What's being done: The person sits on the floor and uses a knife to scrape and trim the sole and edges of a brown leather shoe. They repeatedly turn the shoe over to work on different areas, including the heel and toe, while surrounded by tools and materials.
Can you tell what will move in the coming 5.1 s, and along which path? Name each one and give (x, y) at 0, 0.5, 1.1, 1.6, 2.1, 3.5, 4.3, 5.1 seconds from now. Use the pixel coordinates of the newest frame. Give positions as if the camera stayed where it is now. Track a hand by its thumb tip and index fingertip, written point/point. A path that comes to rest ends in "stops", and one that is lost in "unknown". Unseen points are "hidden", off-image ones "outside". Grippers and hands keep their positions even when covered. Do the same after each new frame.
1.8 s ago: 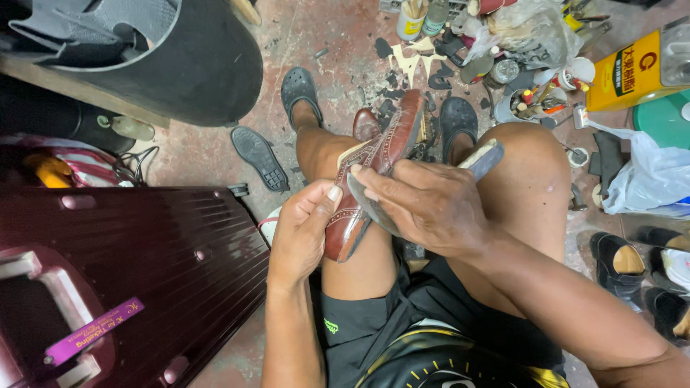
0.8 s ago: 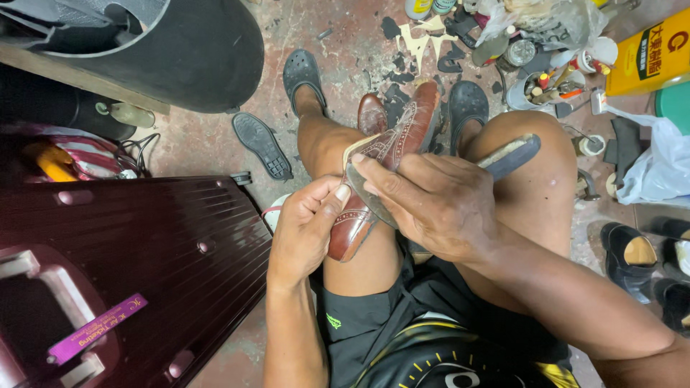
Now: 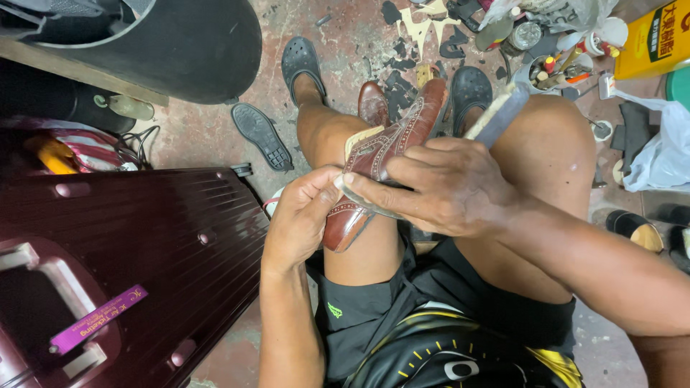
brown leather brogue shoe: (381, 157) (381, 158) (360, 126) (379, 146) (355, 173) (351, 169) stops
curved-blade knife with dark handle: (437, 178) (433, 173) (475, 120) (463, 148) (460, 165) (450, 167) stops
left hand: (340, 181)/(357, 186) (339, 173)/(354, 185) (335, 194)/(338, 193) (351, 204)/(359, 199) (337, 204)/(353, 194) (334, 190)/(352, 171) stops
right hand: (393, 199)/(345, 183) (400, 213)/(350, 202) (479, 90)/(467, 72) (458, 121)/(466, 85) (398, 166)/(377, 135) (399, 177)/(368, 152) (390, 172)/(364, 144) (384, 174)/(362, 144)

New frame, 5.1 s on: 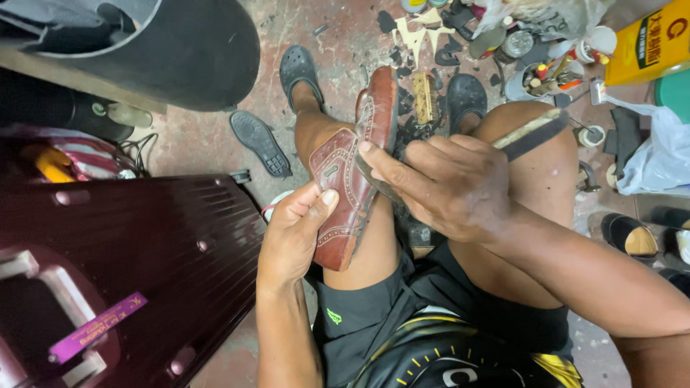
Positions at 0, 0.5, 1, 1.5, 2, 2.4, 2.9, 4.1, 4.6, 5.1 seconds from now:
curved-blade knife with dark handle: (451, 172) (453, 173) (445, 183) (461, 183) (466, 172) (464, 177) (461, 183) (459, 189) (461, 181) (463, 179)
right hand: (383, 178)/(362, 149) (387, 176)/(366, 145) (387, 188)/(367, 156) (396, 191)/(366, 158) (386, 177)/(373, 146) (401, 187)/(370, 152) (392, 191)/(369, 160) (408, 207)/(373, 173) (390, 185)/(374, 157) (389, 186)/(372, 160)

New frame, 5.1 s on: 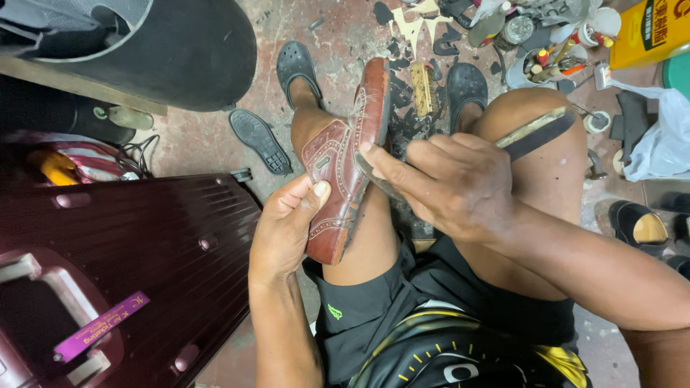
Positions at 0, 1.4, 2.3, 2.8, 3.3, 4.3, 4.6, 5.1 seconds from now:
brown leather brogue shoe: (344, 167) (339, 167) (389, 171) (473, 201) (516, 199) (449, 277) (410, 286) (368, 285)
curved-blade knife with dark handle: (455, 170) (424, 217) outside (583, 145) (550, 151) (540, 269) (456, 293) (407, 286)
left hand: (324, 184)/(342, 167) (314, 189)/(327, 175) (365, 219)/(378, 192) (470, 263)/(462, 261) (543, 220)/(493, 110) (408, 196)/(430, 190) (357, 218)/(384, 206) (327, 229)/(347, 208)
right hand: (381, 179)/(362, 153) (382, 230)/(344, 211) outside/(655, 41) (588, 104)/(534, 94) (571, 131)/(547, 131) (528, 257)/(530, 223) (463, 277)/(444, 235) (418, 271)/(387, 230)

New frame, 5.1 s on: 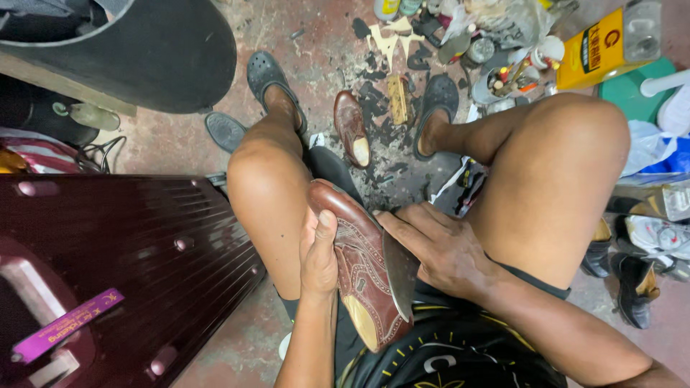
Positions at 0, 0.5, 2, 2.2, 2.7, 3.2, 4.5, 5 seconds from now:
brown leather brogue shoe: (363, 267) (372, 263) (386, 257) (386, 257) (388, 259) (390, 260) (398, 260) (402, 258)
curved-blade knife with dark handle: (401, 267) (401, 252) (409, 247) (408, 237) (413, 257) (444, 213) (431, 241) (472, 209)
left hand: (324, 211)/(340, 194) (344, 213)/(355, 204) (365, 210)/(369, 207) (368, 211)/(371, 208) (367, 212)/(370, 207) (367, 215)/(370, 208) (388, 218)/(380, 193) (384, 215)/(384, 197)
right hand: (409, 254)/(381, 212) (416, 249)/(387, 204) (428, 248)/(400, 200) (427, 240)/(403, 193) (417, 251)/(402, 206) (416, 222)/(403, 206) (422, 222)/(409, 188) (425, 217)/(415, 194)

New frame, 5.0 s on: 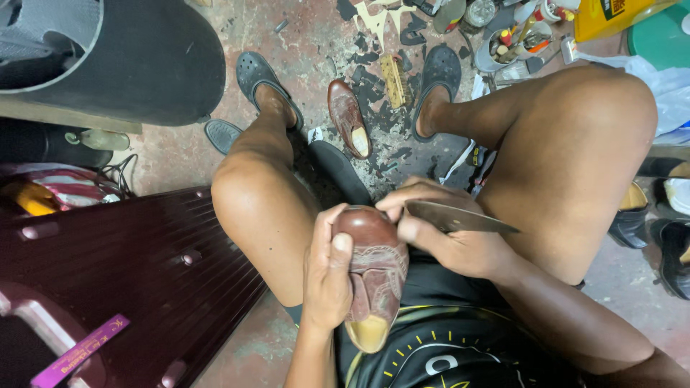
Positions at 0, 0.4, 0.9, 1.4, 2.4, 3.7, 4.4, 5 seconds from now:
brown leather brogue shoe: (374, 275) (380, 277) (378, 278) (376, 278) (389, 283) (402, 257) (323, 260) (425, 181)
curved-blade knife with dark handle: (444, 218) (447, 201) (445, 197) (437, 195) (447, 194) (536, 203) (498, 217) (639, 219)
left hand: (349, 234)/(356, 210) (361, 234)/(371, 220) (347, 241)/(369, 232) (347, 244)/(352, 227) (368, 236)/(351, 238) (455, 361)/(441, 330) (364, 327)/(330, 285) (461, 233)/(453, 191)
right hand: (396, 230)/(383, 206) (402, 238)/(410, 223) (410, 233)/(398, 203) (412, 226)/(397, 203) (429, 214)/(404, 194) (511, 218)/(481, 176) (451, 231)/(442, 190) (551, 217)/(569, 175)

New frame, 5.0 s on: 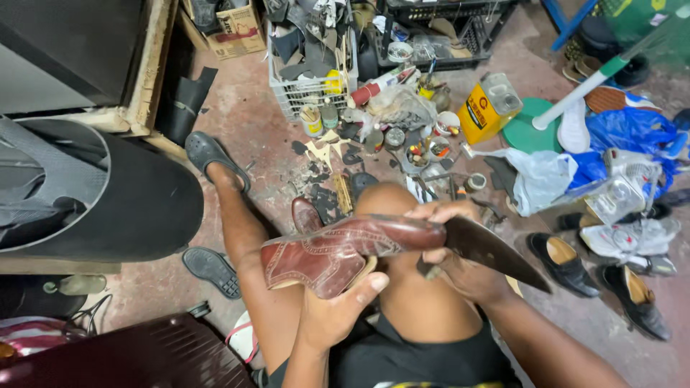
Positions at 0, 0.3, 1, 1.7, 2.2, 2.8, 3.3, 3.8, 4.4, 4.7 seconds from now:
brown leather brogue shoe: (345, 248) (325, 246) (301, 236) (308, 236) (307, 240) (305, 242) (309, 235) (305, 237) stops
curved-blade knife with dark handle: (477, 244) (459, 224) (404, 247) (408, 246) (408, 253) (405, 252) (415, 247) (397, 243) (405, 247) (395, 236)
left hand: (379, 281)/(368, 253) (369, 257)/(365, 240) (359, 237)/(353, 229) (364, 239)/(359, 228) (364, 243)/(362, 234) (357, 250)/(357, 241) (357, 242)/(356, 234) (358, 240)/(358, 235) (359, 245)/(358, 242) (362, 247)/(362, 236)
right hand: (427, 254)/(433, 226) (440, 224)/(422, 204) (405, 228)/(371, 202) (402, 228)/(373, 201) (401, 228)/(370, 205) (399, 234)/(369, 210) (403, 231)/(376, 203) (397, 224)/(366, 199) (399, 231)/(370, 206) (393, 224)/(364, 196)

